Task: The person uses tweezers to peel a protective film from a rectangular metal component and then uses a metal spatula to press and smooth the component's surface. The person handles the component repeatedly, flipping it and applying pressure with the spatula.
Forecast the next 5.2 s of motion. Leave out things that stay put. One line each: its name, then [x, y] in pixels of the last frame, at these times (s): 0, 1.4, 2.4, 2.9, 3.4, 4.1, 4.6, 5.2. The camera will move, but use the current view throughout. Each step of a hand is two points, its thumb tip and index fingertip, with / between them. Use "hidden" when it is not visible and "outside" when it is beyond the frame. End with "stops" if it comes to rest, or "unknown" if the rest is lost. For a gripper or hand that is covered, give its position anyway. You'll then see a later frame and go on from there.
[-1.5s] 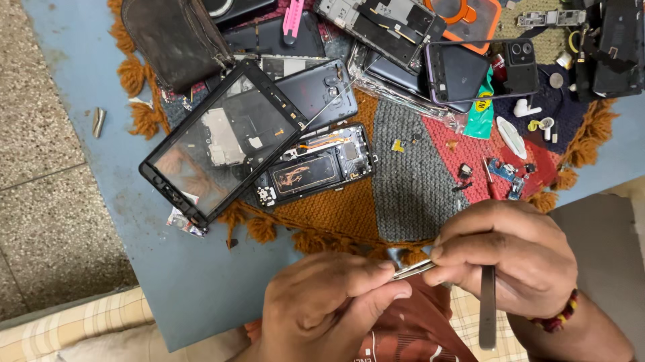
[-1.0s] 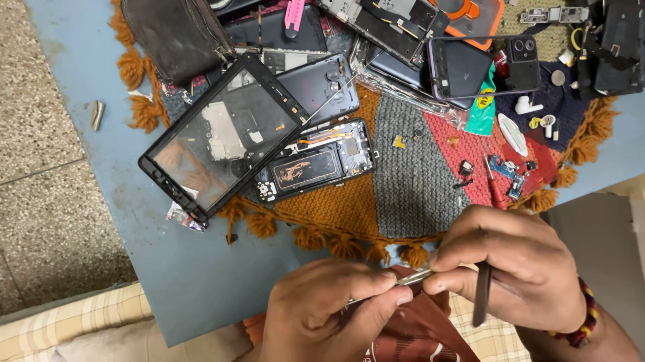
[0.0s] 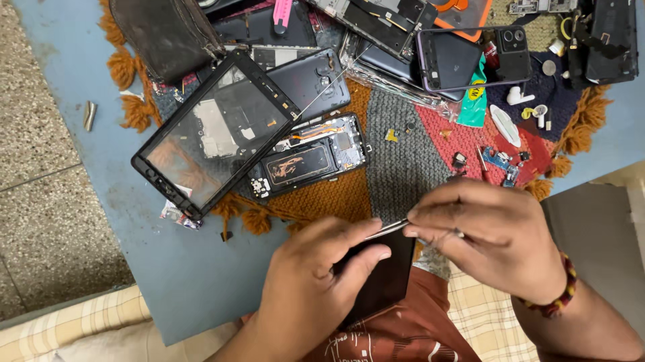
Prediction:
rectangular metal-backed display panel: [377, 269] [402, 295] [376, 250] [373, 276] [378, 284] [375, 288] [367, 294] [373, 286]
metal tweezers: [450, 235] [483, 306] [419, 264] [414, 232] [412, 237] [425, 256] [441, 286] [471, 303]
left hand: [384, 253]/[376, 228] [403, 308]/[393, 296] [389, 252]/[385, 241] [380, 236]/[380, 218] [387, 252]/[384, 239] [380, 269]/[377, 257] [387, 289]/[375, 283] [391, 283]/[382, 257]
right hand: [424, 233]/[418, 217] [436, 298]/[443, 267] [434, 263]/[423, 239] [413, 241]/[421, 221] [429, 259]/[429, 236] [417, 279]/[426, 253] [435, 285]/[422, 263] [422, 272]/[433, 250]

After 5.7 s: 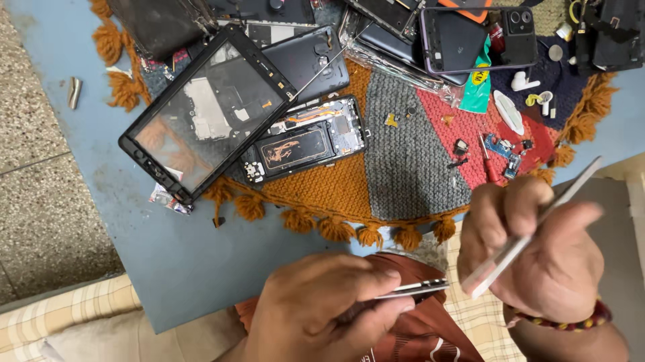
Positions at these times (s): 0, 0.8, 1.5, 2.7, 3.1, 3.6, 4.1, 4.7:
rectangular metal-backed display panel: [393, 295] [399, 307] [397, 310] [377, 297] [371, 286] [402, 221] [377, 204] [377, 224]
metal tweezers: [534, 229] [535, 269] [531, 296] [548, 254] [482, 261] [595, 312] [532, 295] [544, 296]
left hand: [404, 306]/[387, 282] [407, 322]/[396, 296] [410, 330]/[394, 303] [401, 307]/[388, 295] [394, 289]/[385, 276] [408, 291]/[417, 266] [419, 268]/[415, 244] [440, 276]/[425, 260]
right hand: [589, 218]/[528, 239] [487, 294]/[510, 271] [472, 307]/[505, 289] [497, 255]/[507, 251] [439, 291]/[429, 255] [470, 262]/[484, 241] [433, 262]/[452, 236] [445, 281]/[458, 248]

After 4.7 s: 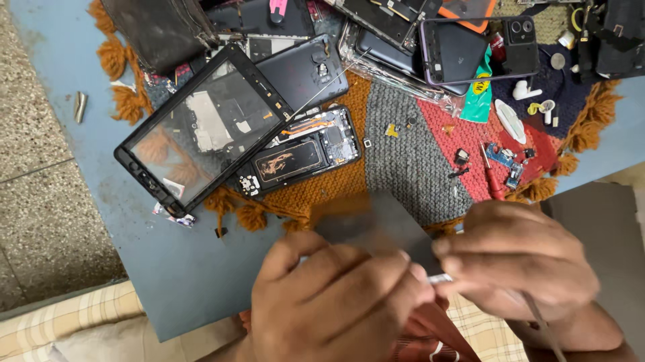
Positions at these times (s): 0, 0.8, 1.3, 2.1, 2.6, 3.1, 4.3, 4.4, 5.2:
rectangular metal-backed display panel: [371, 237] [364, 225] [365, 225] [372, 232] [379, 189] [364, 192] [353, 172] stops
metal tweezers: [536, 314] [522, 289] [528, 315] [456, 265] [428, 245] [408, 282] [369, 262] [370, 260] [376, 257]
left hand: [431, 292]/[417, 276] [439, 321]/[413, 253] [418, 283]/[418, 249] [385, 323]/[400, 303] [380, 259]/[393, 242] [337, 245]/[310, 221] [325, 237]/[329, 222] [325, 238]/[333, 224] [328, 237]/[333, 225]
right hand: [438, 295]/[451, 263] [432, 256]/[454, 245] [431, 266]/[447, 244] [441, 279]/[441, 268] [408, 251]/[409, 223] [385, 246]/[375, 233] [355, 242]/[341, 226] stops

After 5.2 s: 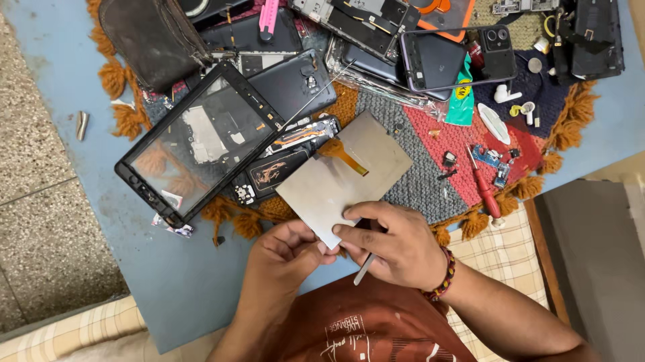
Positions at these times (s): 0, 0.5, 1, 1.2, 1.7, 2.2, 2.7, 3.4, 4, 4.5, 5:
rectangular metal-backed display panel: [344, 181] [343, 181] [340, 183] [340, 186] [339, 182] [339, 179] [338, 178] [338, 176] [339, 180] [343, 187] [364, 192]
metal tweezers: [369, 261] [369, 257] [370, 261] [372, 263] [362, 256] [358, 249] [361, 243] [356, 240] [362, 257] [379, 267] [432, 275]
left hand: [322, 245]/[327, 233] [319, 246]/[322, 238] [320, 249]/[322, 242] [319, 254]/[322, 245] [322, 249]/[322, 241] [318, 247]/[318, 239] [316, 241]/[317, 238] [315, 238]/[314, 237] [318, 246]/[321, 237] [334, 251]/[336, 244] [363, 248]/[363, 230]
right hand: [347, 245]/[338, 234] [357, 246]/[337, 233] [341, 259]/[339, 234] [335, 269]/[341, 238] [333, 258]/[340, 231] [329, 255]/[337, 229] [335, 257]/[337, 230] [337, 250]/[336, 243] [333, 262]/[337, 239] [344, 266]/[354, 241] [407, 233]/[408, 224]

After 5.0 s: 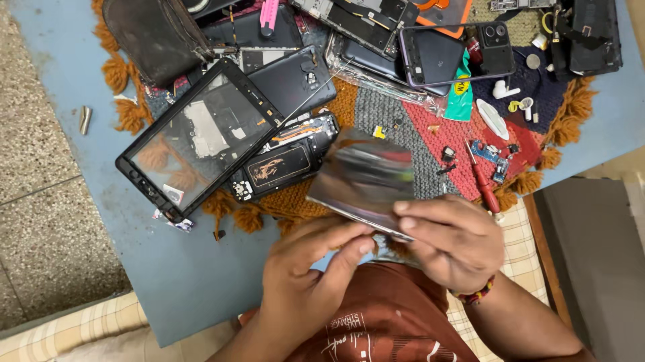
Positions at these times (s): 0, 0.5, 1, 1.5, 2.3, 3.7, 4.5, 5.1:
rectangular metal-backed display panel: [363, 189] [377, 213] [385, 229] stops
metal tweezers: [431, 272] [499, 282] [562, 248] [560, 237] [549, 269] [530, 299] [529, 298] [534, 255]
left hand: [362, 245]/[362, 227] [417, 270]/[408, 245] [427, 283]/[418, 249] [428, 281]/[417, 248] [435, 278]/[428, 229] [436, 277]/[426, 239] [434, 279]/[430, 242] [439, 284]/[430, 249]
right hand: [406, 230]/[407, 221] [423, 250]/[436, 230] [536, 252]/[496, 235] [608, 243]/[572, 224] [516, 274]/[555, 250] [543, 299]/[538, 294] [497, 290]/[538, 277] [494, 266]/[513, 246]

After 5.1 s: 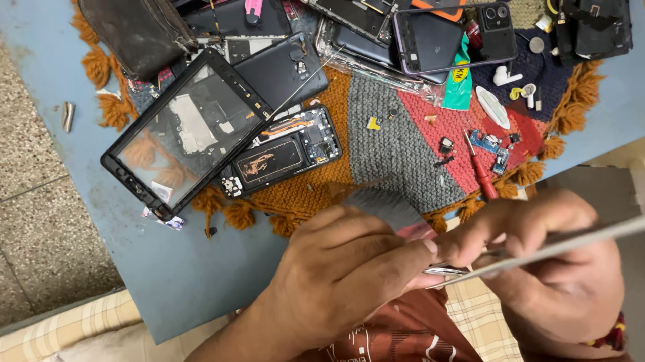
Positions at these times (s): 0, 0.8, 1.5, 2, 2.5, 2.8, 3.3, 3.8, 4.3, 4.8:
rectangular metal-backed display panel: [385, 226] [389, 221] [390, 222] [390, 223] [396, 230] [377, 224] [308, 222] [301, 201] [367, 213] [370, 235]
metal tweezers: [539, 253] [542, 242] [543, 237] [543, 259] [579, 260] [520, 208] [428, 209] [465, 186] [529, 213] [524, 259]
left hand: [437, 284]/[426, 249] [420, 273]/[432, 249] [426, 286]/[413, 255] [426, 288]/[411, 262] [417, 290]/[406, 269] [388, 272]/[374, 251] [273, 256]/[270, 229] [227, 226]/[227, 213] [347, 249]/[345, 242] [351, 260]/[350, 244]
right hand: [496, 264]/[517, 243] [500, 260]/[524, 237] [492, 264]/[509, 238] [509, 270]/[541, 247] [579, 272]/[580, 257] [472, 230]/[469, 217] [414, 235]/[398, 226] [427, 213]/[423, 201] [489, 225]/[525, 199] [524, 271]/[535, 241]

